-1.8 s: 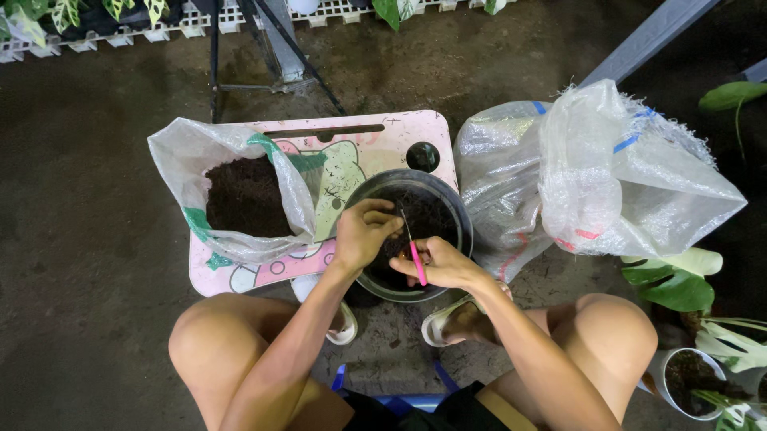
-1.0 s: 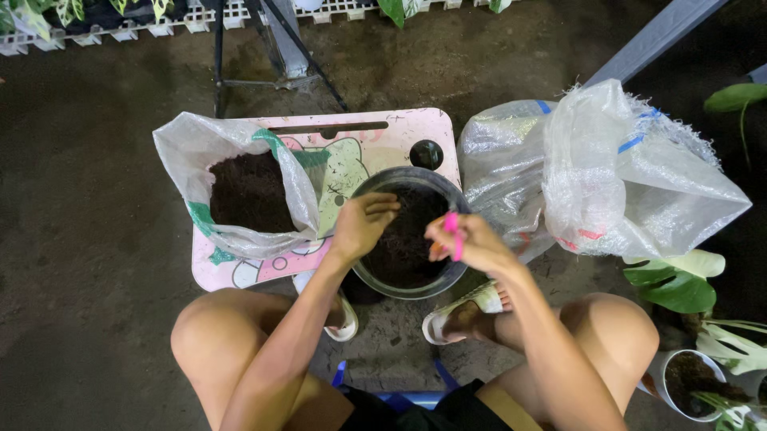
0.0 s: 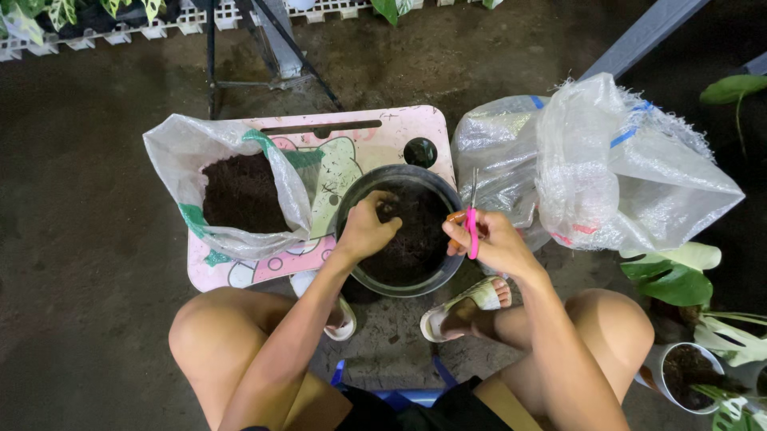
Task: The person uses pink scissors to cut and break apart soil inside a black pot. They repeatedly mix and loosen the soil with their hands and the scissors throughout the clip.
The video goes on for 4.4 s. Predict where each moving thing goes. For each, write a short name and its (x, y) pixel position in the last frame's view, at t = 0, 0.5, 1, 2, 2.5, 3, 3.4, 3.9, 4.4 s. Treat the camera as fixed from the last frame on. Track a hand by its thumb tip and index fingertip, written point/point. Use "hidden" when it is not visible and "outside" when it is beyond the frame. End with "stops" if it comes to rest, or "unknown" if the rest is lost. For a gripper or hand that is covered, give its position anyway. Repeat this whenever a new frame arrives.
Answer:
pink-handled scissors: (471, 219) (468, 224) (457, 235) (428, 246) (430, 239) (432, 240) (420, 244) stops
left hand: (397, 220)/(391, 197) (401, 215)/(406, 191) (411, 202)/(406, 223) (405, 208)/(407, 201) (400, 208)/(403, 204) (385, 202)/(388, 201) (388, 213)/(389, 211) (398, 221)/(398, 220) (385, 203)/(388, 205)
right hand: (448, 226)/(448, 228) (443, 232)/(446, 234) (433, 254)/(442, 239) (410, 261)/(424, 262) (412, 252)/(420, 253) (416, 251)/(422, 255) (404, 258)/(427, 270) (401, 256)/(414, 263) (398, 250)/(413, 261)

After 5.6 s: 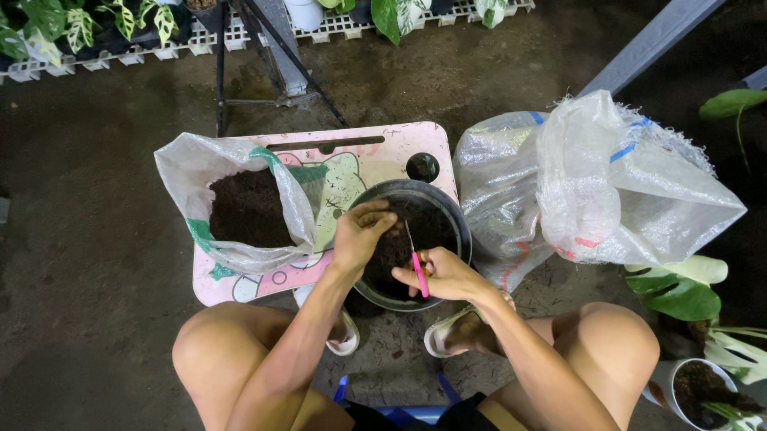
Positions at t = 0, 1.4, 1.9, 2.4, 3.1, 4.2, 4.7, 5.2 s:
pink-handled scissors: (416, 261) (410, 262) (411, 259) (407, 255) (411, 259) (416, 249) (412, 261) (465, 241)
left hand: (391, 217)/(388, 206) (388, 221)/(385, 209) (396, 225)/(395, 224) (387, 218)/(391, 221) (390, 236)/(391, 235) (386, 226)/(384, 218) (378, 239)/(380, 230) (407, 265)/(395, 207)
right hand: (397, 274)/(412, 280) (392, 275)/(410, 285) (391, 274)/(402, 276) (387, 272)/(410, 275) (394, 277)/(413, 284) (391, 262)/(407, 265) (389, 280)/(402, 250) (439, 252)/(449, 230)

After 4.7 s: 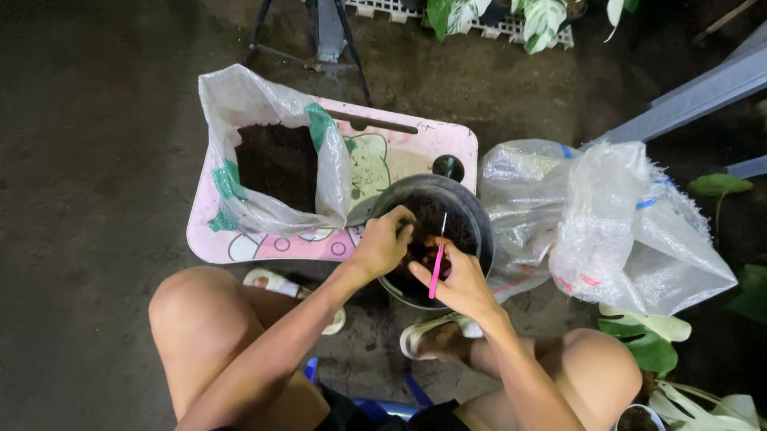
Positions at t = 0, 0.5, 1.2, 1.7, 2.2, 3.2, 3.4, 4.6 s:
pink-handled scissors: (439, 256) (495, 250) (548, 250) (547, 250) (526, 253) (480, 236) (482, 237) (474, 257)
left hand: (410, 227)/(413, 218) (425, 259)/(429, 200) (473, 240)/(466, 212) (465, 213)/(467, 209) (472, 194)/(479, 198) (450, 195)/(466, 214) (459, 207)/(468, 209) (440, 206)/(435, 221)
right hand: (414, 269)/(429, 243) (469, 255)/(480, 237) (519, 253)/(540, 242) (523, 255)/(544, 246) (500, 257)/(524, 256) (454, 244)/(458, 226) (454, 243)/(465, 225) (458, 271)/(459, 266)

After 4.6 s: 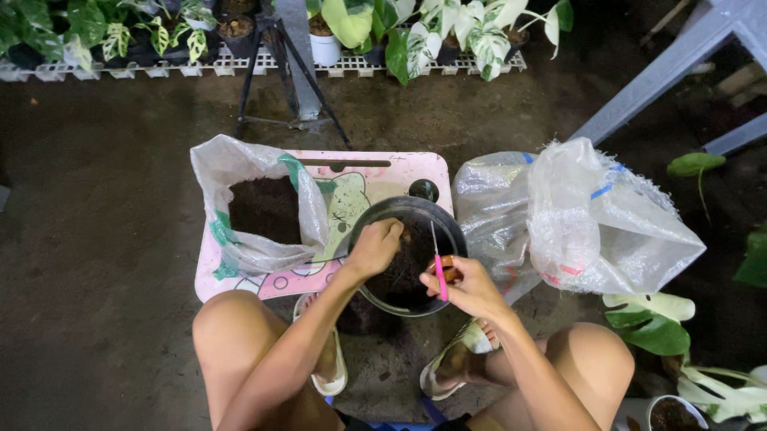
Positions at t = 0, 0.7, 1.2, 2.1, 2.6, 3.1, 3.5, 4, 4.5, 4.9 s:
pink-handled scissors: (439, 263) (423, 270) (421, 279) (422, 280) (423, 274) (414, 274) (419, 272) (416, 277) (421, 269) (420, 270)
left hand: (398, 224)/(400, 238) (399, 247)/(393, 247) (400, 241)/(400, 247) (400, 234)/(403, 220) (410, 249)/(410, 249) (400, 244)/(400, 245) (405, 250)/(407, 251) (398, 236)/(405, 225) (402, 244)/(402, 240) (404, 248)/(404, 245)
right hand: (425, 279)/(428, 275) (410, 281)/(423, 289) (406, 292)/(413, 295) (404, 290)/(413, 296) (405, 286)/(410, 286) (396, 283)/(413, 296) (404, 283)/(408, 287) (397, 285)/(409, 297) (404, 283)/(415, 288) (402, 283)/(414, 291)

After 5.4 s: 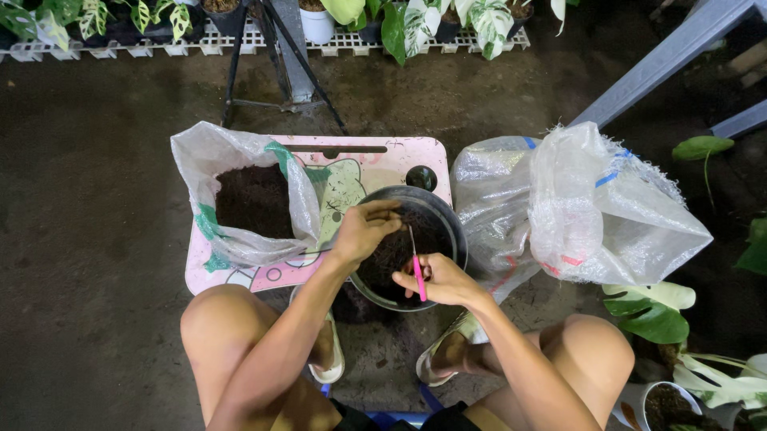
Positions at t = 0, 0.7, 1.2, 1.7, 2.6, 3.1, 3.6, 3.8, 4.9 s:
pink-handled scissors: (417, 265) (416, 252) (417, 261) (413, 259) (409, 260) (417, 252) (436, 239) (453, 244) (479, 243)
left hand: (397, 224)/(398, 204) (401, 238)/(398, 216) (407, 228)/(410, 223) (400, 227)/(399, 224) (398, 221)/(393, 220) (397, 218)/(397, 221) (390, 225)/(391, 209) (377, 229)/(383, 218) (415, 283)/(434, 243)
right hand: (397, 278)/(408, 282) (396, 262)/(412, 274) (397, 272)/(409, 279) (393, 268)/(412, 284) (391, 269)/(415, 281) (397, 262)/(409, 276) (415, 240)/(414, 250) (432, 242)/(432, 250) (455, 249)/(458, 252)

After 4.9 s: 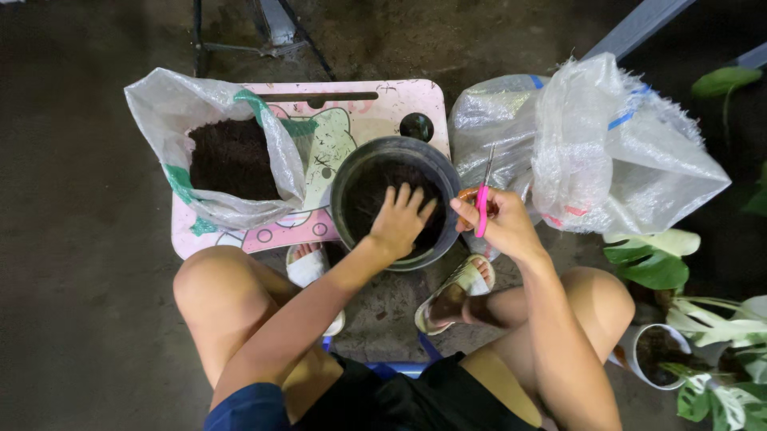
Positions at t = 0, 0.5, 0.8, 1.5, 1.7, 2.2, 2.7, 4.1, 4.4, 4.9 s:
pink-handled scissors: (483, 198) (484, 195) (483, 195) (480, 195) (481, 196) (480, 197) (460, 213) (425, 221) (427, 210) (420, 209)
left hand: (413, 241)/(433, 198) (405, 202)/(405, 175) (421, 238)/(442, 200) (437, 225)/(430, 207) (436, 193)/(441, 175) (432, 174)/(431, 170) (416, 154)/(408, 180) (392, 168)/(393, 169) (400, 187)/(400, 182) (385, 176)/(387, 168)
right hand: (457, 204)/(459, 207) (457, 201)/(461, 208) (456, 201)/(458, 205) (453, 202)/(457, 204) (454, 203)/(456, 204) (452, 205)/(456, 204) (441, 239)/(447, 209) (406, 238)/(412, 225) (408, 224)/(416, 225) (401, 219)/(413, 227)

